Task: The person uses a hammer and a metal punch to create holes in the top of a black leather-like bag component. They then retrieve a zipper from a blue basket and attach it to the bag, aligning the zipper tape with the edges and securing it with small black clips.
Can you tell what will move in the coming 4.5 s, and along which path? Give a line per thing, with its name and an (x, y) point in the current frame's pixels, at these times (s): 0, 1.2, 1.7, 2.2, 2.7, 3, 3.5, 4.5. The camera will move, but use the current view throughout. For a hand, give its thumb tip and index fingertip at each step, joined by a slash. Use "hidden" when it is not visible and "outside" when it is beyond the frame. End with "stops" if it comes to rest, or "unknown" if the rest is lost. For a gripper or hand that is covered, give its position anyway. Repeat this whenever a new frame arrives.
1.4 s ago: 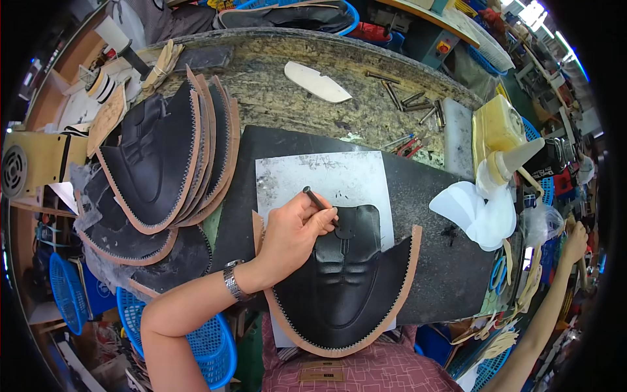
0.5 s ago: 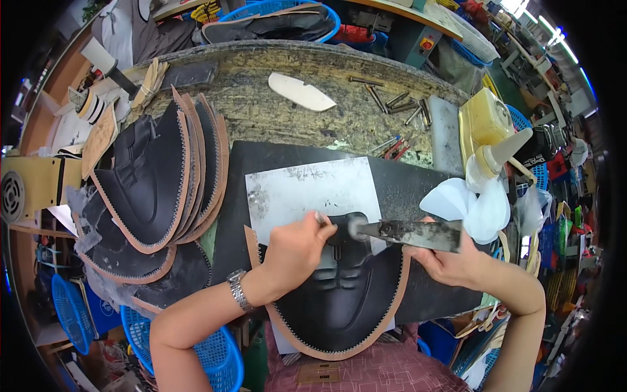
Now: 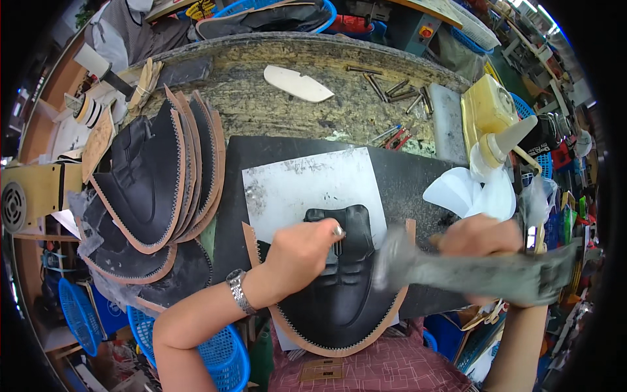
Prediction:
wooden-handled hammer: (475, 269) (482, 255) (389, 256) (406, 78) (397, 245) (400, 239) (398, 238) (486, 287)
metal hole punch: (337, 232) (344, 225) (194, 212) (237, 216) (286, 219) (290, 218) (291, 216) (330, 240)
black leather shoe upper: (335, 286) (338, 285) (334, 287) (351, 101) (347, 106) stops
black leather shoe upper: (140, 180) (140, 180) (128, 174) (301, 303) (310, 294) stops
left hand: (339, 237)/(329, 231) (348, 233)/(344, 226) (193, 216)/(183, 223) (345, 360)/(343, 353) (296, 219)/(300, 220) (304, 223)/(301, 222) (301, 218)/(301, 222) (323, 236)/(317, 231)
right hand: (417, 257)/(428, 252) (448, 281)/(436, 268) (406, 260)/(407, 245) (407, 94)/(409, 76) (398, 270)/(393, 259) (403, 262)/(399, 250) (393, 261)/(391, 252) (402, 263)/(404, 256)

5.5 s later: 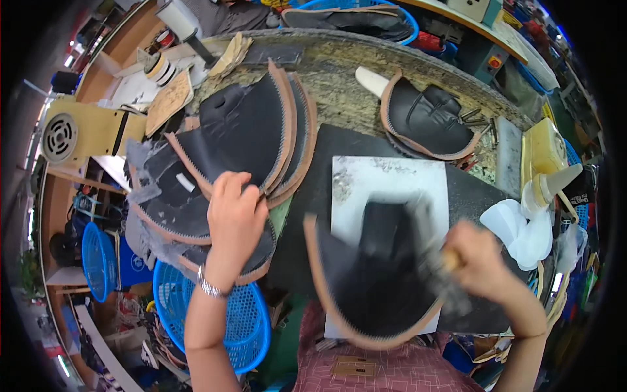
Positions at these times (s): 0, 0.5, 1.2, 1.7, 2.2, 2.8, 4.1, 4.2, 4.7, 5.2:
wooden-handled hammer: (441, 260) (494, 142) (443, 256) (423, 245) (426, 246) (429, 247) (489, 138) (492, 101) (469, 235) (467, 237)
metal hole punch: (262, 199) (382, 332) (316, 237) (331, 231) (333, 222) (336, 227) (273, 194) (268, 192) (351, 232) (366, 212)
black leather shoe upper: (377, 279) (427, 117) (425, 115) (425, 115) (425, 115) (425, 115) (425, 115) hidden hidden hidden
black leather shoe upper: (235, 135) (364, 282) (346, 290) (359, 290) (357, 289) (360, 289) (407, 168) (437, 121) (447, 123) (447, 123)
black leather shoe upper: hidden (239, 143) (239, 143) (239, 143) (239, 143) (239, 143) (232, 141) (238, 139) (383, 283) (385, 285)
left hand: (258, 197)/(254, 200) (365, 331)/(373, 329) (337, 244)/(330, 239) (339, 237)/(336, 238) (339, 222)/(341, 224) (345, 227)/(341, 230) (259, 203)/(257, 198) (264, 206)/(263, 201) (371, 251)/(367, 255) (376, 220)/(370, 217)
right hand: (447, 255)/(452, 242) (474, 167)/(475, 154) (432, 279)/(431, 262) (423, 267)/(420, 256) (419, 270)/(419, 260) (422, 270)/(424, 260) (471, 154)/(478, 153) (480, 120)/(487, 118) (464, 259)/(464, 235) (460, 263)/(467, 254)

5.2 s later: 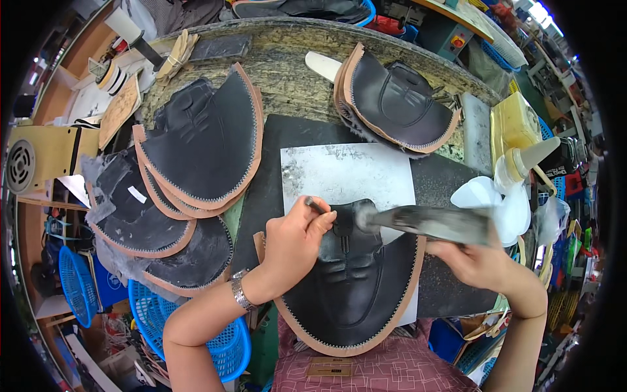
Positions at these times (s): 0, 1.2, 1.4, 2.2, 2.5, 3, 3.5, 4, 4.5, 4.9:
wooden-handled hammer: (431, 222) (466, 249) (435, 232) (371, 258) (464, 71) (462, 160) (464, 253) (447, 228) (406, 226) (405, 232)
metal hole punch: (316, 208) (328, 208) (346, 212) (264, 184) (206, 202) (270, 236) (297, 229) (292, 228) (308, 211) (304, 217)
black leather shoe upper: (348, 282) (342, 282) (350, 281) (334, 289) (365, 115) (375, 99) stops
black leather shoe upper: (201, 137) (201, 137) (201, 137) (194, 140) (190, 140) (333, 287) (334, 285) (334, 286) (340, 284) (339, 284)
left hand: (328, 214)/(321, 212) (343, 215)/(336, 210) (344, 218)/(344, 211) (267, 191)/(259, 194) (214, 213)/(207, 223) (291, 245)/(294, 244) (310, 235)/(302, 232) (311, 234)/(304, 230) (318, 215)/(314, 215) (313, 217)/(312, 216)
right hand: (425, 252)/(433, 241) (429, 273)/(433, 260) (424, 266)/(422, 255) (397, 263)/(394, 246) (433, 103)/(438, 91) (441, 197)/(439, 175) (414, 272)/(420, 257) (413, 260)/(412, 244) (409, 254)/(409, 243) (401, 257)/(398, 244)

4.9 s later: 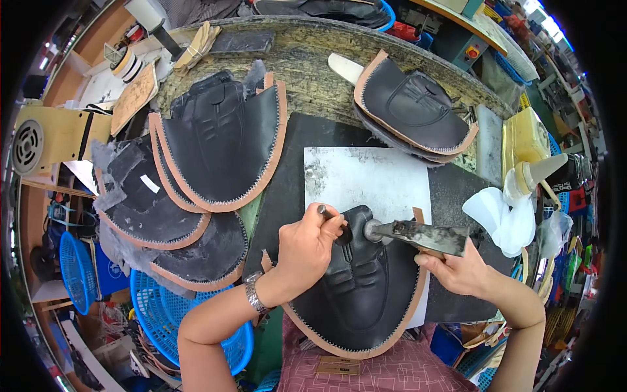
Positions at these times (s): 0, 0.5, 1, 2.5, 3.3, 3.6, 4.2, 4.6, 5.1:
wooden-handled hammer: (423, 236) (461, 235) (376, 267) (412, 240) (421, 212) (434, 236) (430, 230) (455, 217) (377, 252)
metal hole punch: (326, 215) (328, 226) (269, 202) (307, 207) (314, 204) (344, 232) (343, 220) (329, 209) (260, 197)
black leather shoe upper: (356, 284) (349, 284) (345, 292) (412, 99) stops
black leather shoe upper: (219, 140) (219, 140) (220, 134) (344, 279) (351, 275) (353, 275) (353, 277) (352, 278) (343, 292)
left hand: (336, 215)/(334, 214) (344, 231)/(336, 228) (264, 200)/(261, 198) (320, 212)/(319, 212) (324, 208)/(322, 212) (341, 230)/(336, 223) (345, 216)/(335, 214) (342, 213)/(335, 210) (256, 200)/(251, 199)
right hand: (418, 260)/(415, 248) (435, 265)/(430, 258) (406, 264)/(404, 253) (409, 265)/(404, 250) (414, 242)/(412, 223) (421, 261)/(421, 251) (418, 256)/(418, 246) (434, 254)/(427, 238) (402, 255)/(395, 242)

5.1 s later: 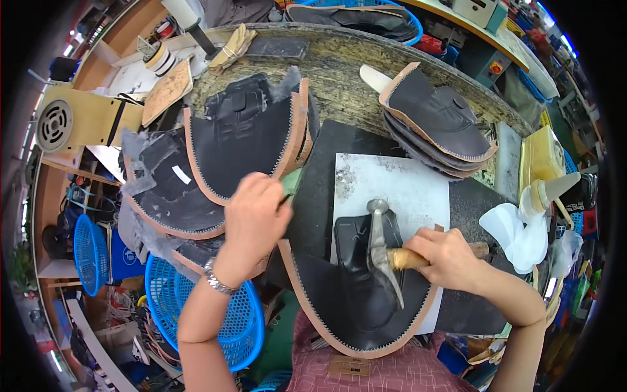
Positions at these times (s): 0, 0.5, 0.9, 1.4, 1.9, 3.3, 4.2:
wooden-handled hammer: (394, 258) (468, 102) (458, 243) (517, 294) (484, 253) (532, 301) (486, 96)
metal hole punch: (287, 199) (322, 212) (352, 224) (367, 231) (372, 227) (387, 239) hidden
black leather shoe upper: (361, 292) (439, 104) (437, 112) (437, 112) (437, 112) (437, 112) hidden
black leather shoe upper: (240, 139) (369, 262) (377, 292) (379, 289) (381, 290) (376, 289) (435, 104)
left hand: (282, 201)/(278, 200) (375, 346)/(372, 341) (363, 226)/(362, 224) (376, 239)/(371, 233) (387, 236)/(382, 234) (390, 242)/(382, 236) (366, 153)/(366, 136)
right hand: (417, 262)/(411, 249) (472, 120)/(478, 114) (460, 269)/(470, 247) (468, 293)/(470, 277) (462, 277)/(465, 271) (462, 289)/(469, 284) (483, 117)/(493, 116)

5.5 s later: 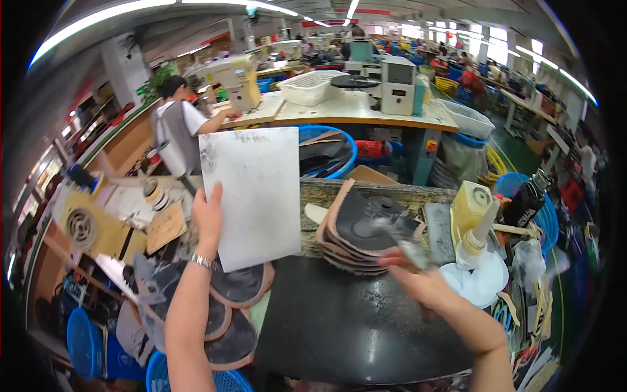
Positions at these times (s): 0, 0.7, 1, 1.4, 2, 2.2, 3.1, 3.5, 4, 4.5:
wooden-handled hammer: (409, 250) (523, 239) (519, 228) (519, 228) (519, 228) (519, 228) (519, 228) hidden hidden hidden
white cutting board: (253, 196) (319, 198) (316, 202) (328, 205) (333, 189) (333, 189) (333, 189) (333, 189) hidden hidden
black leather shoe upper: (370, 221) (370, 221) (370, 221) (404, 211) (405, 211) (404, 213) hidden hidden hidden hidden
left hand: (221, 191)/(218, 199) (280, 174)/(287, 188) (276, 180)/(282, 196) (297, 180)/(300, 201) (360, 213)/(346, 208) (372, 227)/(356, 223) (301, 276)/(315, 225) (308, 284)/(330, 242) (450, 391)/(484, 380) (439, 368)/(469, 353)
right hand: (393, 270)/(385, 258) (516, 246)/(522, 237) (521, 230)/(524, 220) (447, 227)/(438, 232) (425, 230)/(424, 227) (423, 227)/(421, 224) (330, 245)/(312, 244) outside/(412, 389) outside outside

